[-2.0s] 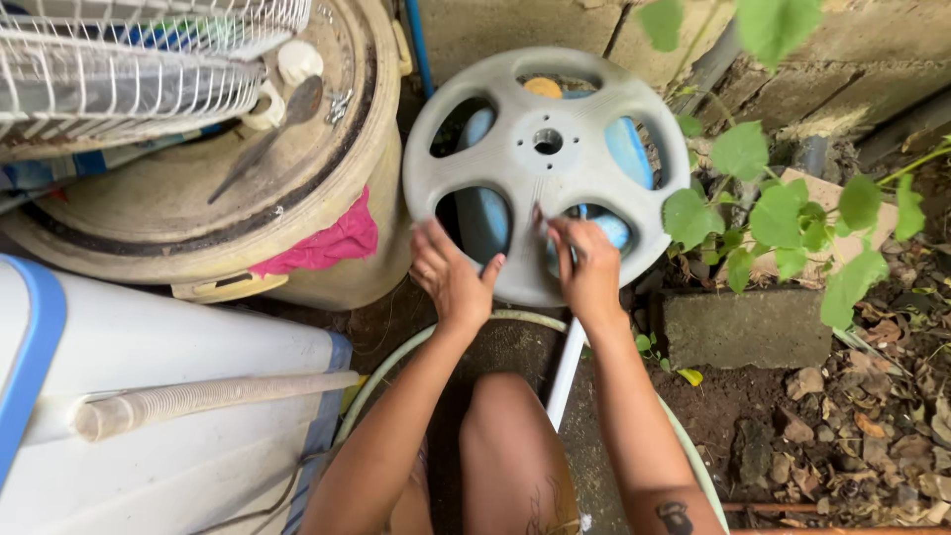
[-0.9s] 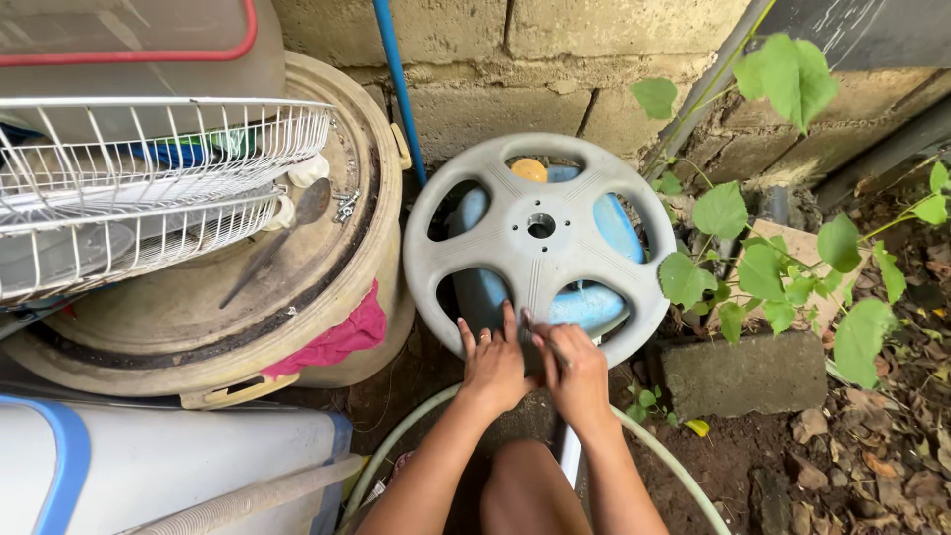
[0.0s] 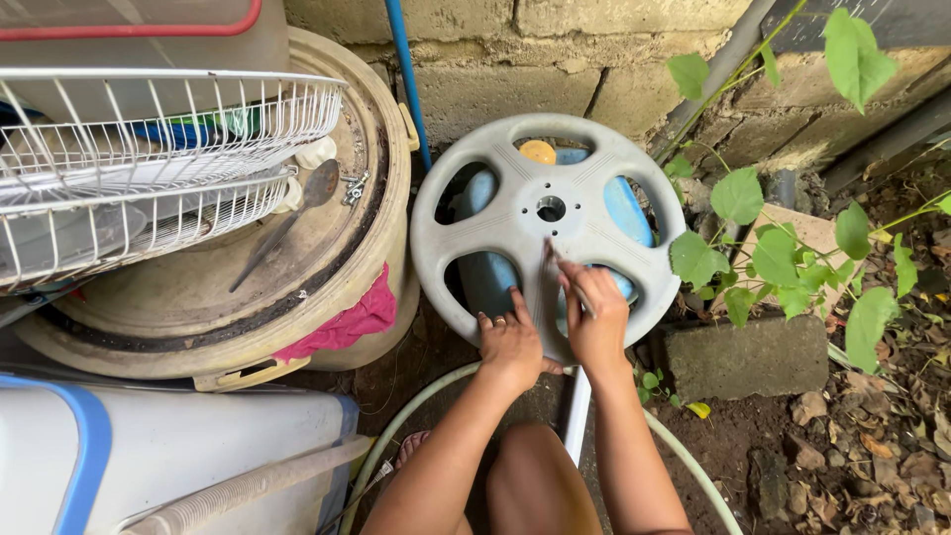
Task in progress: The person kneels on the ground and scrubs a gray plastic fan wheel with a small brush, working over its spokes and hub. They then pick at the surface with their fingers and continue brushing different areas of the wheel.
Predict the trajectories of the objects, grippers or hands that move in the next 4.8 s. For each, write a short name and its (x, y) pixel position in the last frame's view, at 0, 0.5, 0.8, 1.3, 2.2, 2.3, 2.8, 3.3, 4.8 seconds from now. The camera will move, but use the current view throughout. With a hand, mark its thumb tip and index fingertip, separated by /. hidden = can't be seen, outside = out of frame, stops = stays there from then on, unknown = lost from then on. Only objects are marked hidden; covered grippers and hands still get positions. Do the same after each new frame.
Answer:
small scrubbing brush: (566, 275) (565, 319) (566, 269) (560, 297) (562, 269) (562, 267) (559, 279) (558, 320) (561, 333)
right hand: (564, 282)/(562, 269) (560, 316)/(560, 309) (563, 275)/(563, 263) (558, 297)/(559, 292) (558, 274)/(559, 265) (558, 276)/(558, 264) (562, 280)/(558, 272) (555, 324)/(552, 317) (557, 336)/(556, 323)

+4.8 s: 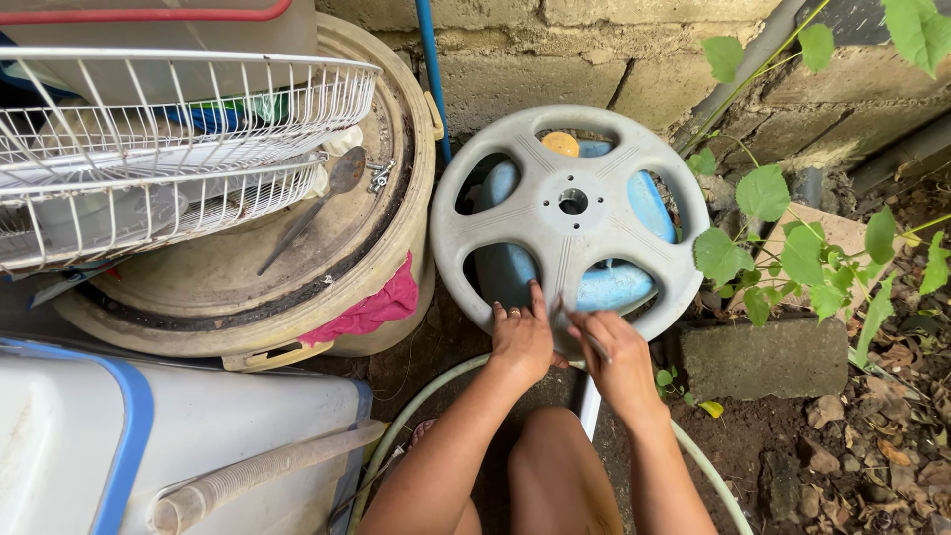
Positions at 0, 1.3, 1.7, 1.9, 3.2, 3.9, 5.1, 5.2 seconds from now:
small scrubbing brush: (578, 327) (574, 310) (562, 304) (571, 320) (571, 344) (573, 336) (578, 267) (577, 277)
right hand: (574, 329)/(573, 317) (586, 324)/(565, 291) (576, 324)/(558, 290) (575, 327)/(560, 298) (566, 350)/(558, 334) (568, 339)/(560, 319) (577, 274)/(573, 257) (577, 287)/(570, 270)

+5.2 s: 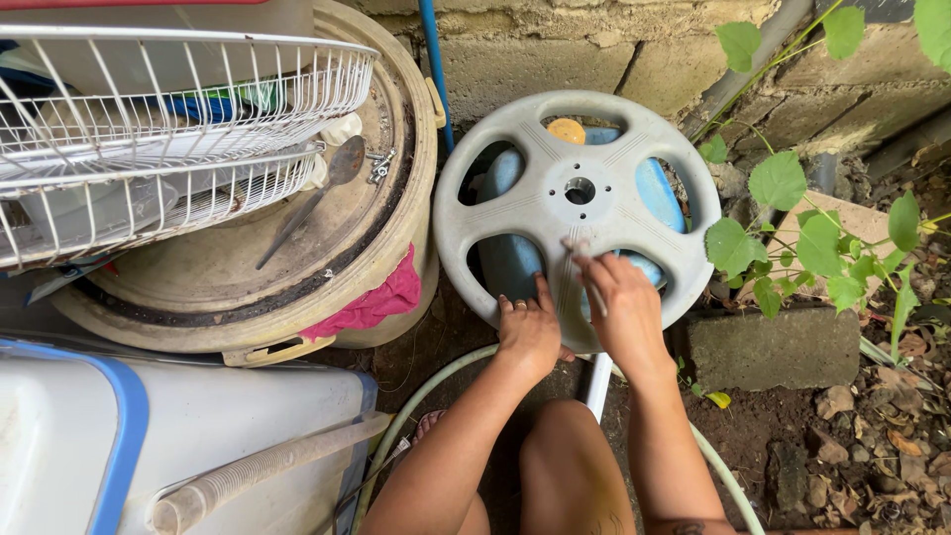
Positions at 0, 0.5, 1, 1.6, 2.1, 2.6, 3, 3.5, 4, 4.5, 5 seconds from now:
small scrubbing brush: (584, 269) (582, 271) (581, 303) (586, 289) (587, 272) (580, 316) (588, 251) (587, 260) (602, 231) (598, 246) (590, 232)
right hand: (584, 280)/(577, 262) (585, 278)/(574, 262) (583, 317)/(575, 297) (585, 300)/(578, 279) (585, 284)/(578, 263) (577, 322)/(570, 306) (586, 258)/(579, 243) (585, 264)/(580, 250) (602, 233)/(601, 228) (587, 249)/(588, 245) (577, 238)/(580, 237)

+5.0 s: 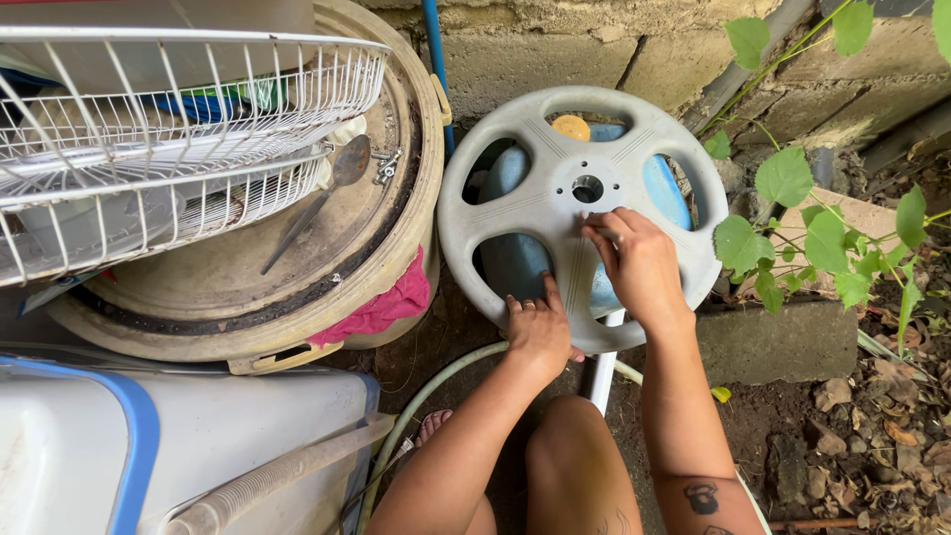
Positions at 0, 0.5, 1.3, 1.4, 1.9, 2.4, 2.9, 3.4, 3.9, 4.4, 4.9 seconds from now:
small scrubbing brush: (600, 230) (601, 230) (607, 267) (616, 259) (606, 250) (604, 249) (601, 301) (597, 292) (604, 244) stops
right hand: (587, 237)/(590, 235) (586, 238)/(590, 238) (597, 266)/(596, 260) (601, 260)/(601, 254) (596, 248)/(596, 246) (592, 248)/(593, 245) (592, 303)/(589, 299) (594, 295)/(592, 285) (599, 246)/(599, 239) (587, 242)/(588, 242) (590, 240)/(590, 243)

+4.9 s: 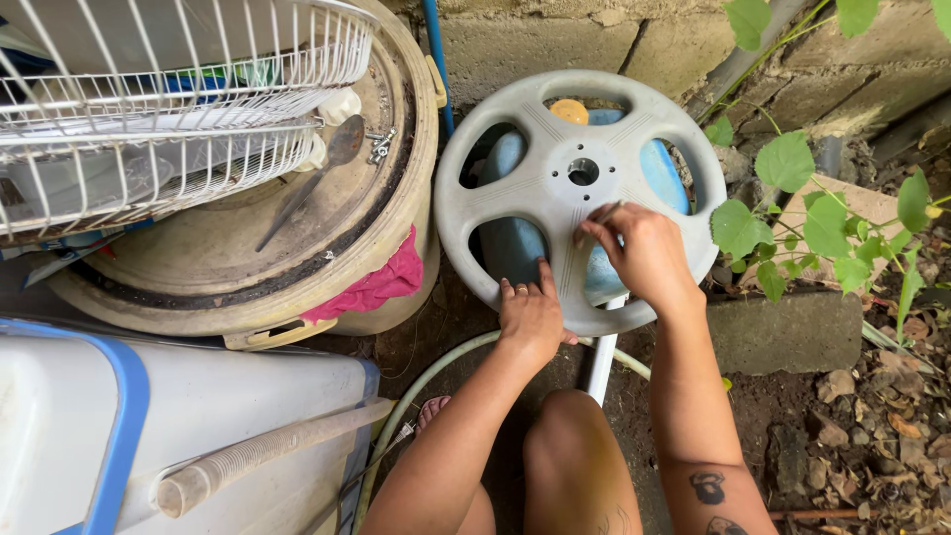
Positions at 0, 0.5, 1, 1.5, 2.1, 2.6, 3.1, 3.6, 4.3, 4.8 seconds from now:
small scrubbing brush: (597, 221) (595, 213) (597, 206) (595, 213) (596, 213) (602, 214) (590, 275) (594, 283) (589, 285) (596, 215)
right hand: (586, 224)/(586, 227) (584, 223)/(589, 225) (584, 219)/(590, 217) (580, 221)/(581, 217) (583, 223)/(584, 222) (590, 217)/(589, 214) (583, 279)/(582, 274) (581, 276)/(587, 273) (576, 272)/(585, 277) (588, 204)/(595, 208)

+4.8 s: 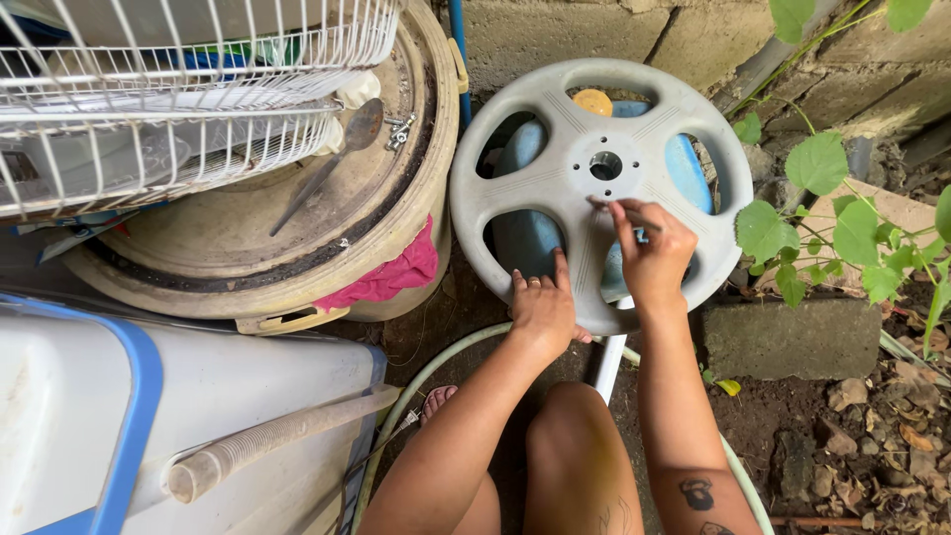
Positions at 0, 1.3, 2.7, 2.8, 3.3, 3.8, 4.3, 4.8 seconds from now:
small scrubbing brush: (618, 211) (616, 241) (600, 309) (603, 297) (604, 272) (612, 243) (599, 310) (612, 242)
right hand: (610, 200)/(617, 204) (605, 228)/(609, 222) (590, 306)/(597, 303) (591, 288)/(598, 285) (592, 265)/(602, 264) (601, 229)/(610, 229) (586, 306)/(595, 304) (601, 237)/(607, 234)

